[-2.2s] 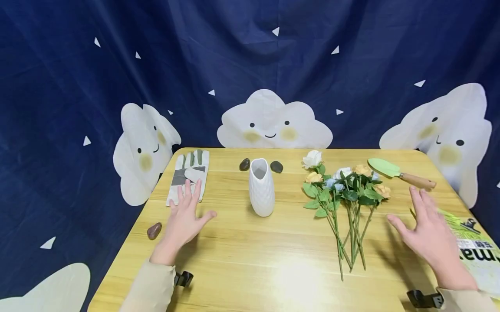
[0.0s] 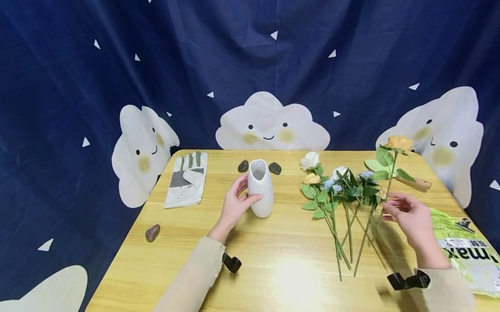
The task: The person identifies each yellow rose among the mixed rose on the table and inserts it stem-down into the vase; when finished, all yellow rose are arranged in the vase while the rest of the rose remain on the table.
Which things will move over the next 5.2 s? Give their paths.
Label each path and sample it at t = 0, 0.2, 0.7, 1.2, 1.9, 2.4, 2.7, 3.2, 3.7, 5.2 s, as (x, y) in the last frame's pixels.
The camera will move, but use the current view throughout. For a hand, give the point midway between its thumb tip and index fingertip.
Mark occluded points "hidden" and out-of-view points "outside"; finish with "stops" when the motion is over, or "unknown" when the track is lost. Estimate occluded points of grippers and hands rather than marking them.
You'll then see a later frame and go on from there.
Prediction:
yellow rose: (399, 144) (414, 130) (387, 86) (308, 59) (258, 84) (261, 151) stops
yellow rose: (381, 193) (381, 193) (381, 193) (381, 193) (381, 193) (381, 193) (381, 193) (381, 193) (381, 193) (430, 165)
right hand: (384, 200) (393, 192) (360, 164) (289, 141) (260, 151) (270, 172) (295, 189) (353, 196) (382, 211) (408, 196)

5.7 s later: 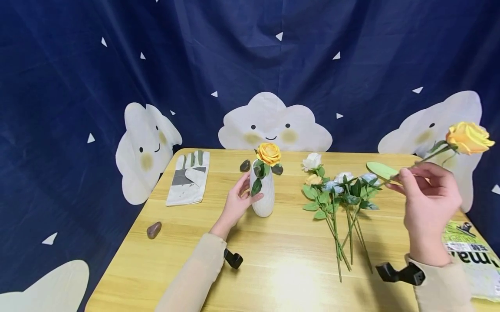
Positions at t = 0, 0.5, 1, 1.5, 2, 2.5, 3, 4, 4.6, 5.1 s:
yellow rose: (469, 138) (401, 119) (363, 115) (331, 127) (309, 144) (290, 129) (281, 130) stops
right hand: (409, 169) (344, 146) (317, 138) (296, 150) (280, 162) (271, 157) (267, 160) (301, 172) (326, 210) (327, 223)

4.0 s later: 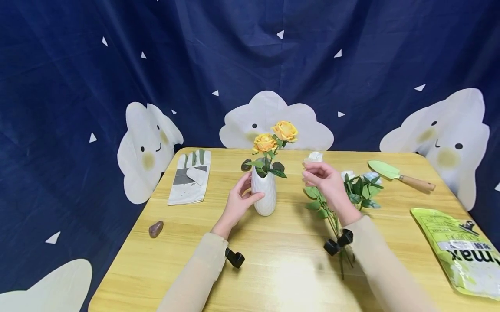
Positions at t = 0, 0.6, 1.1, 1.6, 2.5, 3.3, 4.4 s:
yellow rose: (315, 178) (315, 178) (314, 180) (312, 179) (330, 137) (391, 89) (327, 105)
right hand: (303, 170) (328, 209) (329, 221) (330, 219) (328, 192) (321, 146) (284, 153)

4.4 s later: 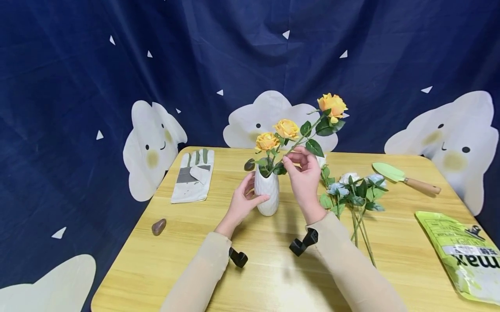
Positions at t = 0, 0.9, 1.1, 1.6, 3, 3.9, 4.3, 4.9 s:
yellow rose: (332, 106) (315, 103) (316, 104) (314, 104) (290, 125) (283, 131) stops
right hand: (288, 153) (280, 155) (280, 152) (283, 148) (284, 152) (299, 166) (357, 191) (369, 219)

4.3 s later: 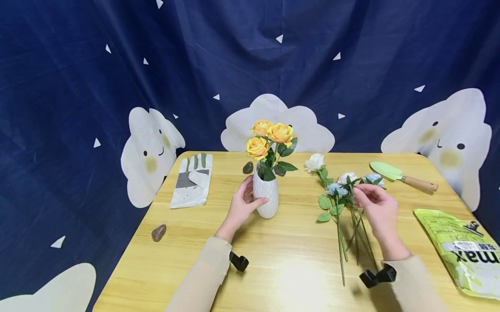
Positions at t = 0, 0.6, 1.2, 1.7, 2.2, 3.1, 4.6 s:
yellow rose: hidden hidden hidden (346, 178) (346, 178) (346, 178) (348, 123)
white rose: (348, 178) (348, 178) (347, 177) (364, 171) (389, 182) (392, 186) (392, 186)
right hand: (355, 190) (368, 219) (361, 226) (373, 223) (386, 230) (358, 220) (346, 188)

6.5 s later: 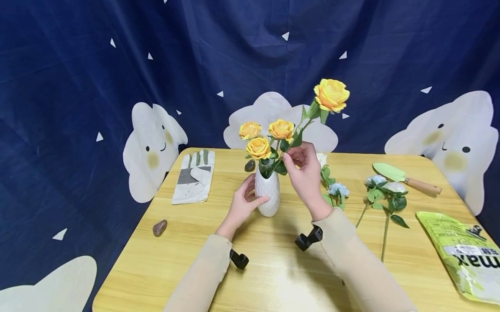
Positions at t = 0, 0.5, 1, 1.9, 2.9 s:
yellow rose: (331, 95) (326, 103) (332, 101) (321, 119) (303, 122)
right hand: (288, 152) (282, 155) (285, 150) (291, 159) (291, 142)

